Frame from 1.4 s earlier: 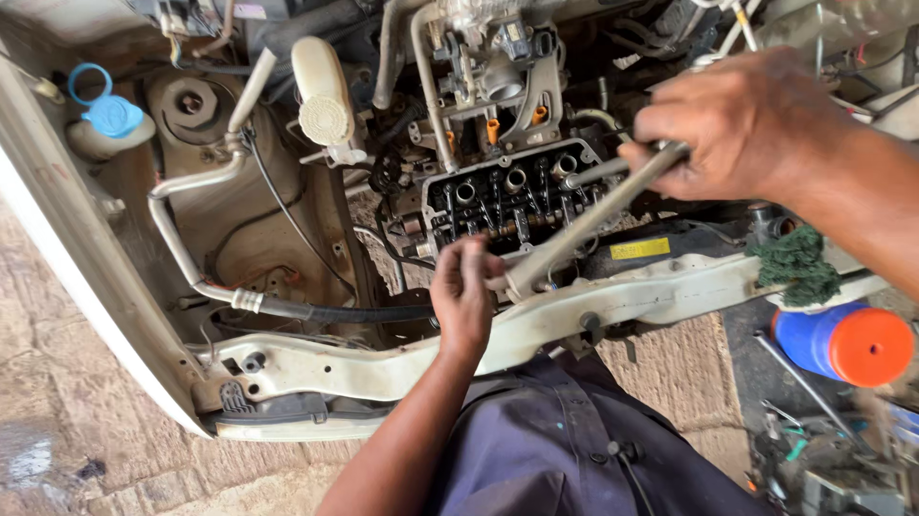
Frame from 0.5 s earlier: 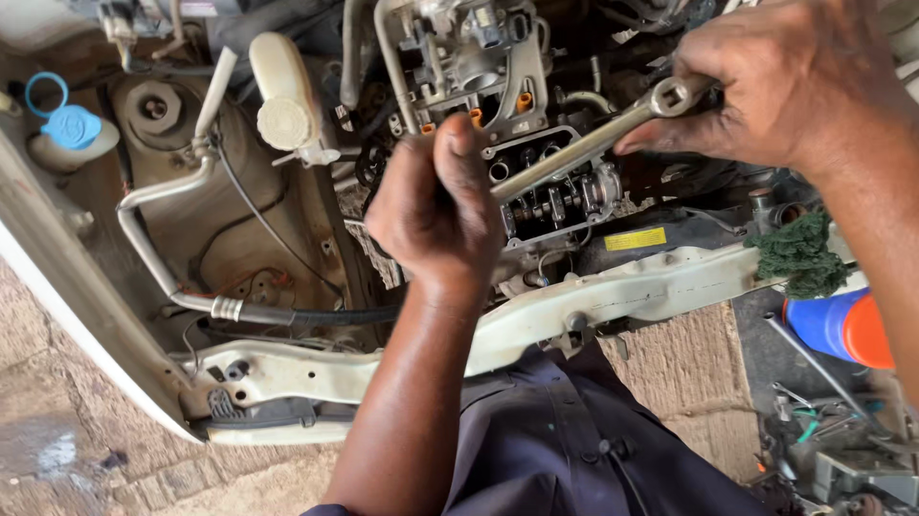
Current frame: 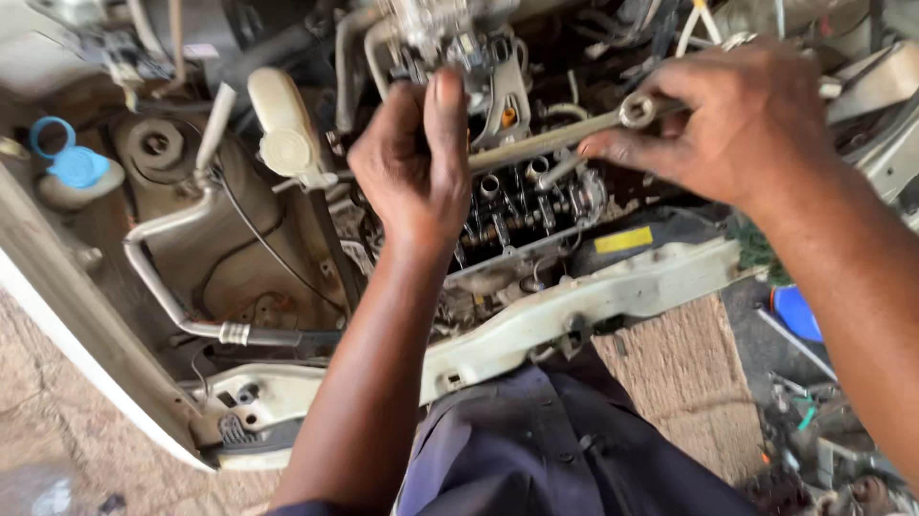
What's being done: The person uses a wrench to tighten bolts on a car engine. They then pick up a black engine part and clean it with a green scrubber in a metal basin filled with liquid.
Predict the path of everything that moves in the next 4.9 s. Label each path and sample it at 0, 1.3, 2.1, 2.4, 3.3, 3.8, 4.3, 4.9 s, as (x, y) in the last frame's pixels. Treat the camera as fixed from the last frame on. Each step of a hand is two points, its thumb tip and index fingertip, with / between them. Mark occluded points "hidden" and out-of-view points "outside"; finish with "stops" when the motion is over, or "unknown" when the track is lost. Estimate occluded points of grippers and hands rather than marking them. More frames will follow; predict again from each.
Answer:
steel T-handle socket wrench: (636, 112) (690, 88) (690, 142) (677, 97) (691, 71) (681, 79) (682, 81) (633, 84)
left hand: (438, 98)/(447, 129) (558, 195)/(568, 180) (519, 221)/(529, 217) (500, 223)/(506, 213) (517, 14)/(499, 49) (530, 10)/(511, 20) unknown
right hand: (591, 162)/(655, 115) (659, 73)/(696, 73) (649, 122)/(693, 124) (644, 99)/(681, 95) (696, 90)/(735, 70) (698, 108)/(724, 96) (695, 115)/(717, 98) (616, 107)/(640, 74)

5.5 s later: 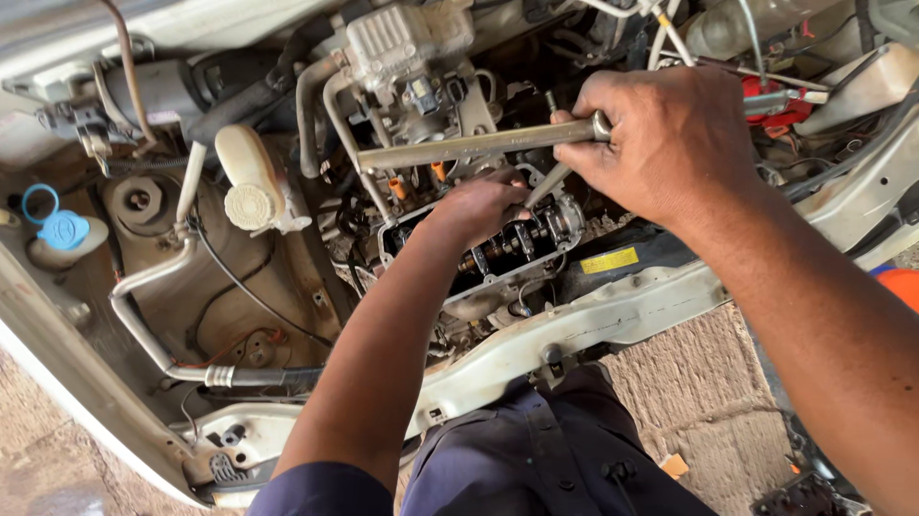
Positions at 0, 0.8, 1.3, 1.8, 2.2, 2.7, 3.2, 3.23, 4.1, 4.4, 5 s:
steel T-handle socket wrench: (589, 130) (583, 184) (573, 176) (583, 151) (576, 155) (593, 136) (620, 156) (629, 132) (550, 184) (542, 220) (536, 201)
left hand: (525, 215)/(529, 202) (497, 191)/(500, 172) (442, 205)/(437, 211) (334, 119)/(374, 147) (327, 82)/(354, 124) (425, 204)/(466, 207) (507, 213)/(521, 214) (506, 211)/(521, 209) (451, 229)/(462, 233) (452, 220)/(458, 223) (458, 223)/(464, 231)
right hand: (563, 148)/(584, 114) (537, 181)/(592, 177) (525, 203)/(577, 150) (558, 200)/(624, 141) (534, 195)/(586, 150) (564, 176)/(601, 138) (561, 160)/(613, 150) (570, 138)/(622, 133) (489, 199)/(539, 193) (471, 235)/(520, 223) (460, 226)/(510, 207)

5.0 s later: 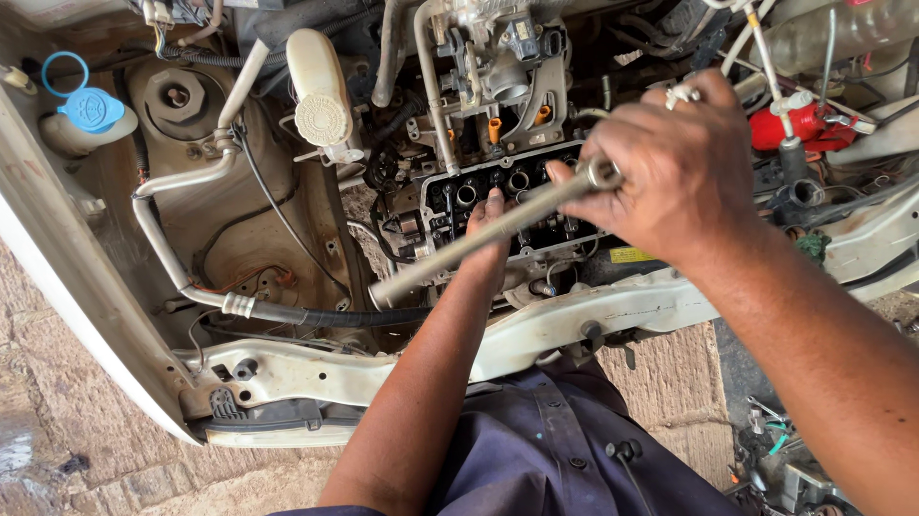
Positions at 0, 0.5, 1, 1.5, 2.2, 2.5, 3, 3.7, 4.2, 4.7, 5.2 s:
steel T-handle socket wrench: (596, 176) (595, 150) (603, 151) (594, 149) (614, 143) (626, 118) (558, 139) (543, 162) (556, 145) (525, 149) (549, 158)
left hand: (495, 190)/(492, 202) (485, 189)/(490, 193) (464, 215)/(447, 196) (382, 161)/(401, 170) (515, 193)/(517, 181) (524, 201)/(518, 189) (458, 211)/(470, 201) (444, 208)/(459, 209) (447, 205)/(458, 207) (446, 206)/(456, 210) (345, 273)/(384, 255)
right hand: (547, 179)/(605, 167) (553, 164)/(603, 147) (563, 126)/(611, 149) (550, 129)/(600, 153) (561, 133)/(606, 152) (564, 123)/(606, 155) (508, 121)/(544, 155) (487, 149)/(528, 176) (507, 136)/(545, 161) (478, 186)/(511, 160) (497, 159)/(547, 160)

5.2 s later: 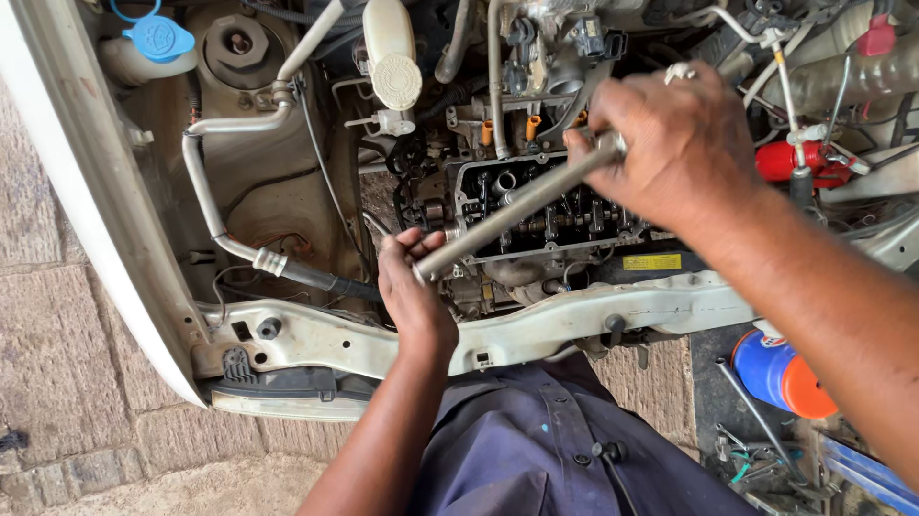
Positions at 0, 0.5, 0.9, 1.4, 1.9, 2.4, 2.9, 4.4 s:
steel T-handle socket wrench: (606, 149) (583, 148) (580, 145) (592, 131) (604, 116) (563, 141) (598, 106) (561, 124)
left hand: (381, 244)/(417, 233) (431, 219)/(442, 221) (350, 144)/(373, 166) (327, 199)/(422, 189) (482, 183)/(502, 189) (480, 188)/(505, 193) (482, 202)/(503, 194) (449, 182)/(475, 202)
right hand: (561, 142)/(611, 147) (549, 130)/(592, 144) (535, 131)/(577, 143) (537, 127)/(582, 130) (544, 129)/(587, 141) (509, 125)/(560, 149) (526, 83)/(585, 118) (516, 90)/(555, 125)

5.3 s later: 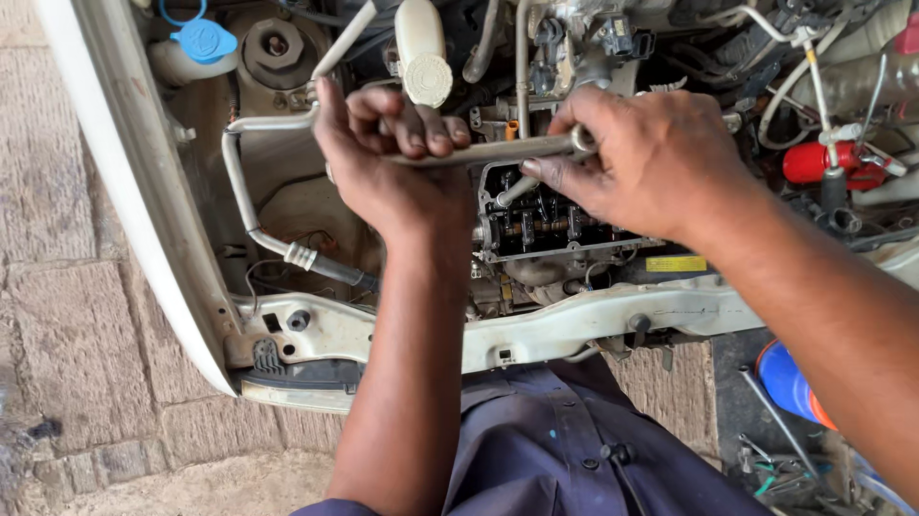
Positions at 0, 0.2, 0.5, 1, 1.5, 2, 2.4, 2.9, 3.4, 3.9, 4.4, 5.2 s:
steel T-handle socket wrench: (577, 140) (570, 129) (571, 127) (598, 107) (823, 167) outside outside outside (885, 197) (908, 238) (896, 222) (896, 236)
left hand: (308, 93)/(388, 111) (317, 57)/(392, 93) (327, 52)/(396, 87) (500, 219)/(486, 179) (501, 215)/(492, 175) (511, 236)/(496, 196) (544, 262)/(521, 225) (508, 313)/(487, 275) (472, 350)/(455, 328) (439, 352)/(419, 327) (418, 364)/(399, 342) (432, 346)/(416, 324)
right hand: (536, 172)/(566, 122) (526, 170)/(567, 125) (532, 162)/(571, 126) (524, 132)/(549, 113) (794, 171)/(810, 147) outside outside outside (893, 227)/(908, 255) outside/(916, 257) (894, 216)/outside (786, 261)/(813, 276)

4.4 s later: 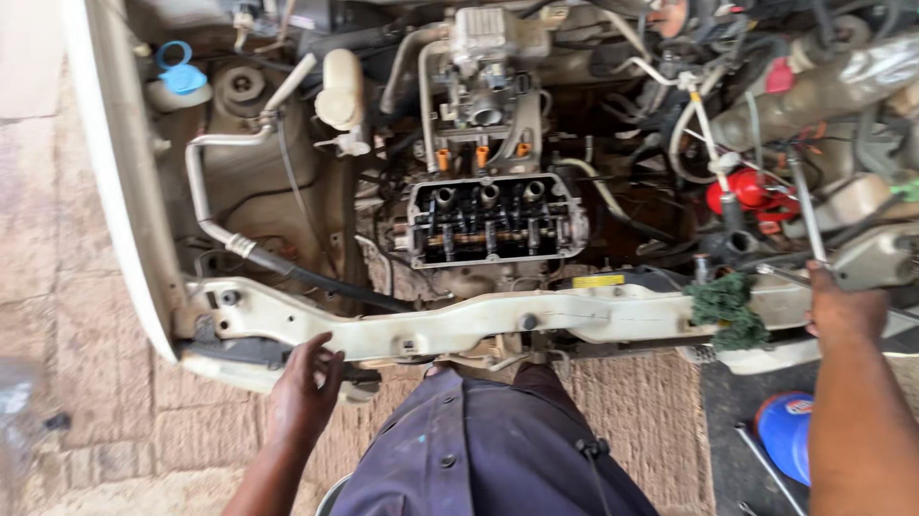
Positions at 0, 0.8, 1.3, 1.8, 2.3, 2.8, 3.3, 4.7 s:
left hand: (340, 359)/(326, 338) (354, 344)/(342, 322) (365, 424)/(379, 421) (389, 351)/(401, 350) (493, 338)/(495, 330) unknown
right hand: (806, 249)/(850, 294) (698, 287)/(727, 304) (631, 407)/(649, 414) (637, 482)/(657, 504) outside outside outside outside

